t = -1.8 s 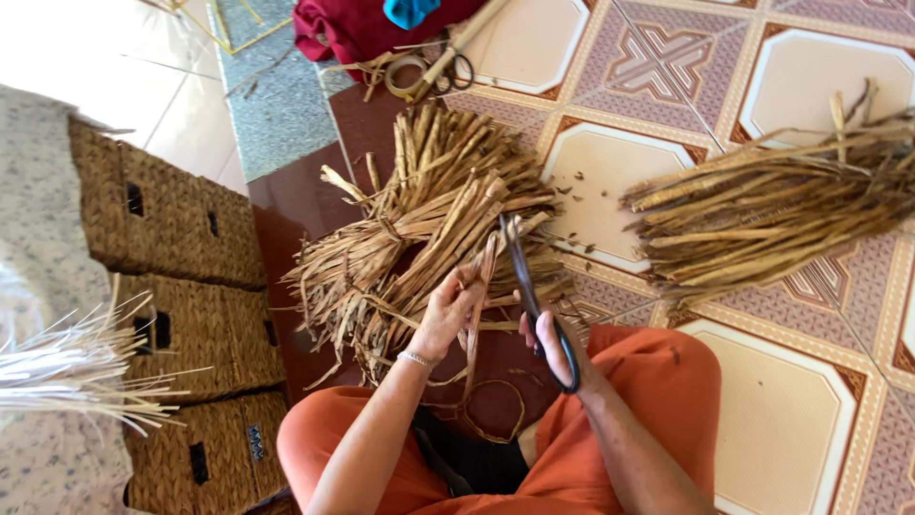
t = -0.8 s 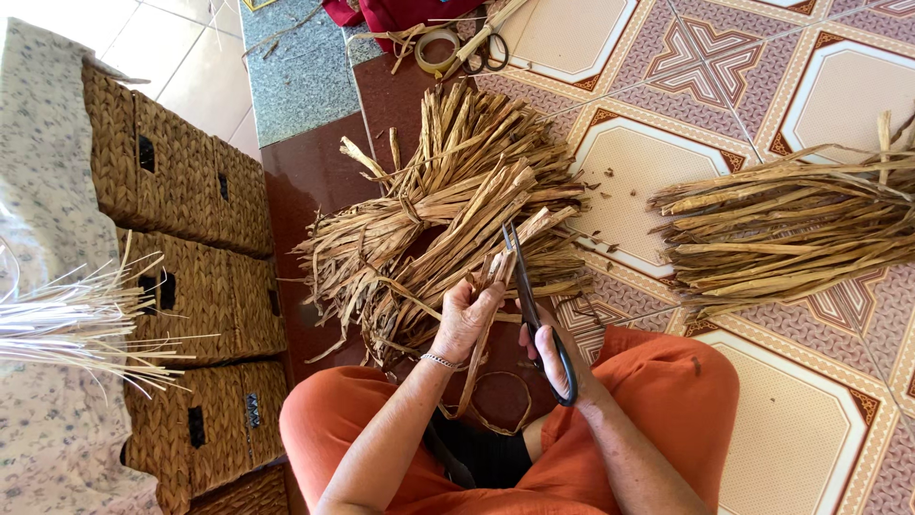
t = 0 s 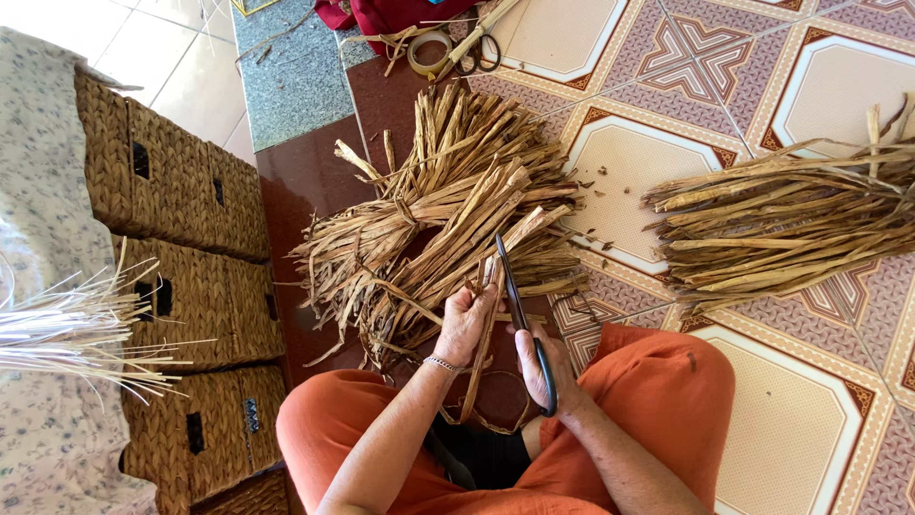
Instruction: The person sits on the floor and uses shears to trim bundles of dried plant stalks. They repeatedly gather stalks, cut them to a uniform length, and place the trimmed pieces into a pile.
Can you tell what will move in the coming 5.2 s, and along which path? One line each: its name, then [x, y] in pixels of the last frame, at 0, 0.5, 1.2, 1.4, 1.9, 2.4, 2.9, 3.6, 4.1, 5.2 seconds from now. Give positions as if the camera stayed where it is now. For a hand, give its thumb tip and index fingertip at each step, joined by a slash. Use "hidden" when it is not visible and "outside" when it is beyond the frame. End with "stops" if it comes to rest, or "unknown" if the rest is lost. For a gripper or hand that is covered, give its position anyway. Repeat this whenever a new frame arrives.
large black-handled shears: [520, 323] [592, 291] [550, 309] [552, 310] [584, 294] [663, 277] [570, 297] [556, 310] stops
handful of dried plant stalks: [483, 308] [496, 252] [492, 277] [494, 278] [495, 283] [538, 317] [495, 290] [494, 288] [493, 291] [492, 280]
left hand: [491, 288]/[499, 297] [522, 250]/[501, 235] [524, 266]/[519, 268] [528, 273]/[523, 275] [518, 264]/[514, 253] [568, 316]/[558, 308] [523, 273]/[524, 276] [521, 268]/[523, 269] [518, 271]/[520, 275] [518, 257]/[519, 262]
right hand: [525, 333]/[514, 326] [598, 298]/[573, 291] [552, 320]/[543, 294] [547, 321]/[547, 294] [595, 302]/[567, 300] [681, 281]/[637, 269] [575, 303]/[559, 292] [556, 316]/[548, 302] [556, 312]/[549, 316] [563, 319]/[550, 298]

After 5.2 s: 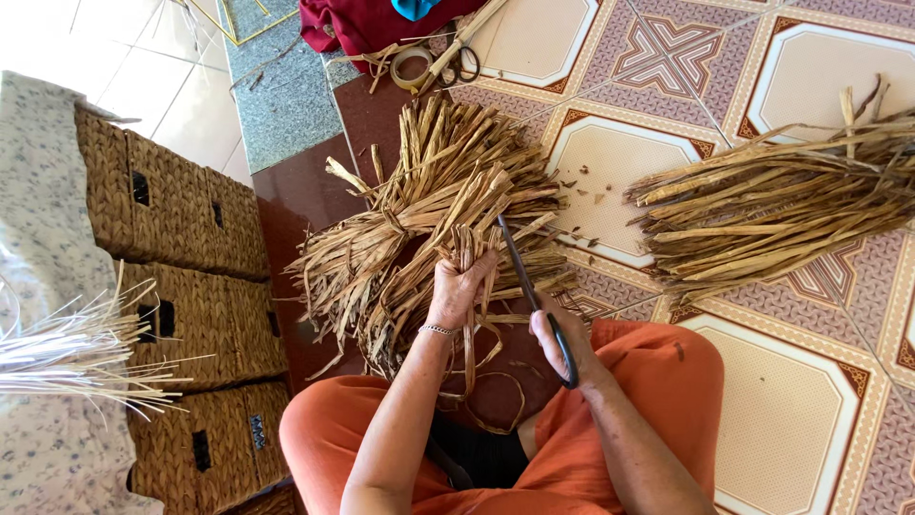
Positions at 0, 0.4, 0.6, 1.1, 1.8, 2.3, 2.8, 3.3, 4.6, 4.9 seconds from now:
large black-handled shears: [535, 303] [534, 303] [533, 305] [596, 280] [590, 278] [542, 300] [555, 289] [587, 276] [541, 294] [604, 274]
handful of dried plant stalks: [469, 279] [473, 281] [477, 283] [442, 271] [506, 234] [474, 274] [477, 271] [501, 256] [480, 273] [467, 264]
left hand: [493, 255]/[495, 261] [501, 262]/[501, 265] [503, 262]/[503, 269] [465, 242]/[466, 249] [527, 221]/[522, 219] [507, 247]/[507, 249] [503, 243]/[506, 244] [523, 249]/[512, 245] [508, 252]/[511, 255] [494, 250]/[474, 238]
right hand: [539, 313]/[528, 294] [533, 311]/[529, 294] [531, 314]/[529, 299] [604, 285]/[572, 282] [592, 282]/[571, 290] [540, 311]/[537, 293] [556, 300]/[542, 295] [590, 284]/[568, 280] [543, 305]/[534, 298] [608, 283]/[582, 275]

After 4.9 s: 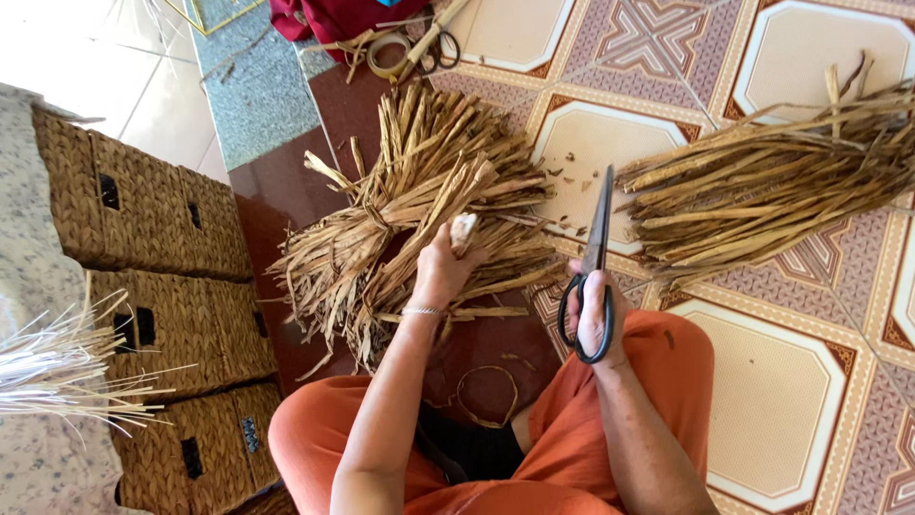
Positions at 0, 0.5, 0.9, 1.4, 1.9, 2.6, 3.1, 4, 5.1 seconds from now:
large black-handled shears: [593, 266] [606, 259] [565, 267] [532, 277] [483, 262] [536, 245] [568, 235] [531, 246] [581, 223]
handful of dried plant stalks: [453, 260] [492, 249] [455, 207] [427, 249] [414, 265] [413, 256] [473, 241] [458, 250] [486, 223]
left hand: [481, 245]/[460, 233] [508, 236]/[499, 233] [470, 200]/[458, 185] [452, 220]/[456, 207] [433, 236]/[439, 223] [443, 231]/[445, 218] [492, 237]/[485, 227] [495, 229]/[494, 222] [513, 213]/[498, 216]
right hand: [598, 276]/[572, 268] [609, 270]/[582, 260] [563, 279]/[550, 271] [533, 287]/[520, 267] [482, 279]/[480, 255] [540, 258]/[518, 252] [569, 240]/[553, 236] [532, 258]/[525, 240] [589, 226]/[560, 222]

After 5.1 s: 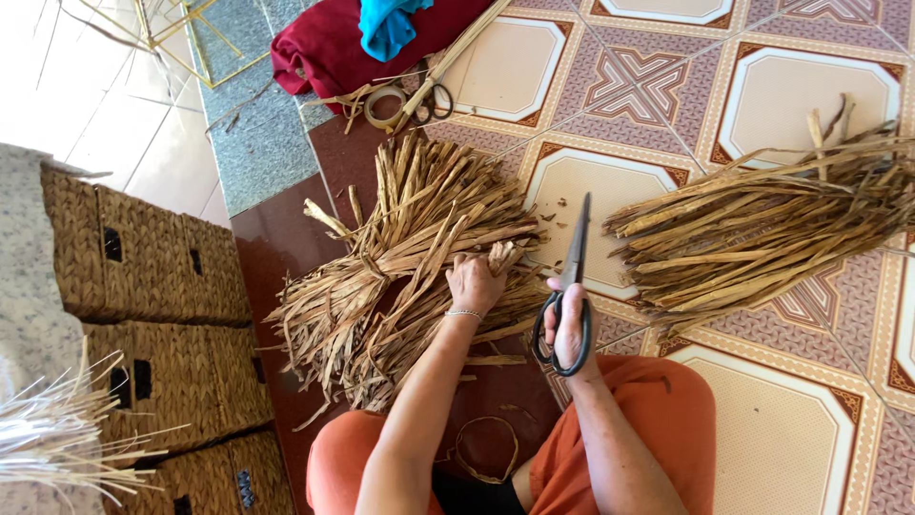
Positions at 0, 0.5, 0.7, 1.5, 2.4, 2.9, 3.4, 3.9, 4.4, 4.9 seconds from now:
large black-handled shears: [570, 285] [548, 292] [556, 291] [503, 317] [543, 289] [530, 297] [509, 307] [507, 316] [545, 289] [540, 288]
handful of dried plant stalks: [479, 278] [473, 281] [485, 281] [439, 307] [433, 262] [434, 254] [430, 296] [437, 309] [411, 264] [444, 240]
left hand: [505, 267]/[490, 270] [499, 270]/[490, 271] [504, 280]/[497, 273] [469, 288]/[465, 271] [451, 245]/[441, 252] [456, 247]/[443, 236] [456, 269]/[457, 262] [469, 291]/[469, 283] [431, 239]/[425, 243] [472, 238]/[452, 230]
right hand: [578, 289]/[550, 282] [548, 299]/[532, 293] [555, 299]/[538, 292] [502, 331]/[500, 310] [548, 296]/[524, 293] [531, 303]/[516, 299] [514, 318]/[505, 305] [509, 328]/[501, 315] [553, 294]/[527, 292] [544, 294]/[522, 292]

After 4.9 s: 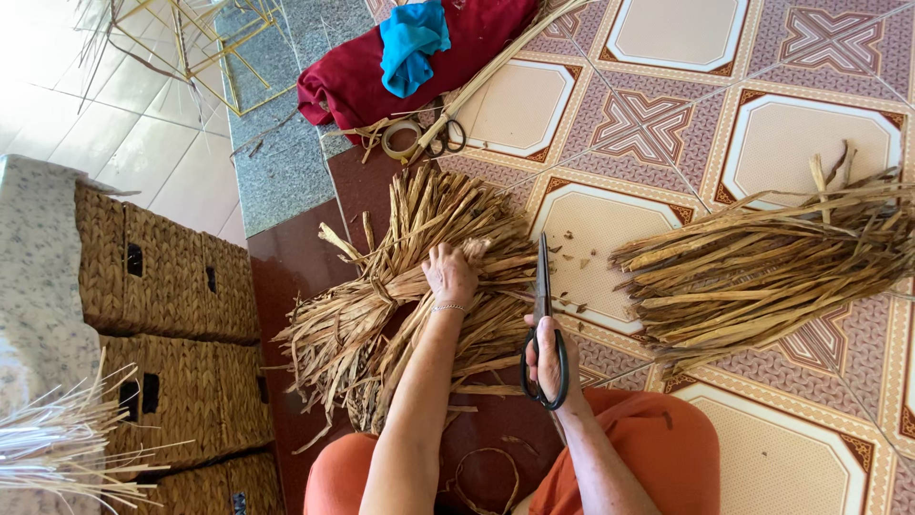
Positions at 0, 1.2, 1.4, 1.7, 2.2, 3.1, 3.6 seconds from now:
large black-handled shears: [543, 318] [516, 338] [516, 338] [518, 341] [495, 371] [484, 407] [420, 505]
handful of dried plant stalks: [452, 267] [450, 327] [453, 328] [448, 335] [248, 457] outside [222, 436]
left hand: [478, 267]/[460, 258] [477, 315]/[477, 299] [483, 315]/[483, 301] [473, 318]/[474, 310] [287, 415]/[275, 407] outside [153, 377]/[168, 377]
right hand: [547, 324]/[526, 321] [515, 353]/[513, 331] [515, 353]/[513, 332] [523, 356]/[506, 351] [479, 387]/[502, 371] [468, 436]/[481, 390] outside/[298, 506]

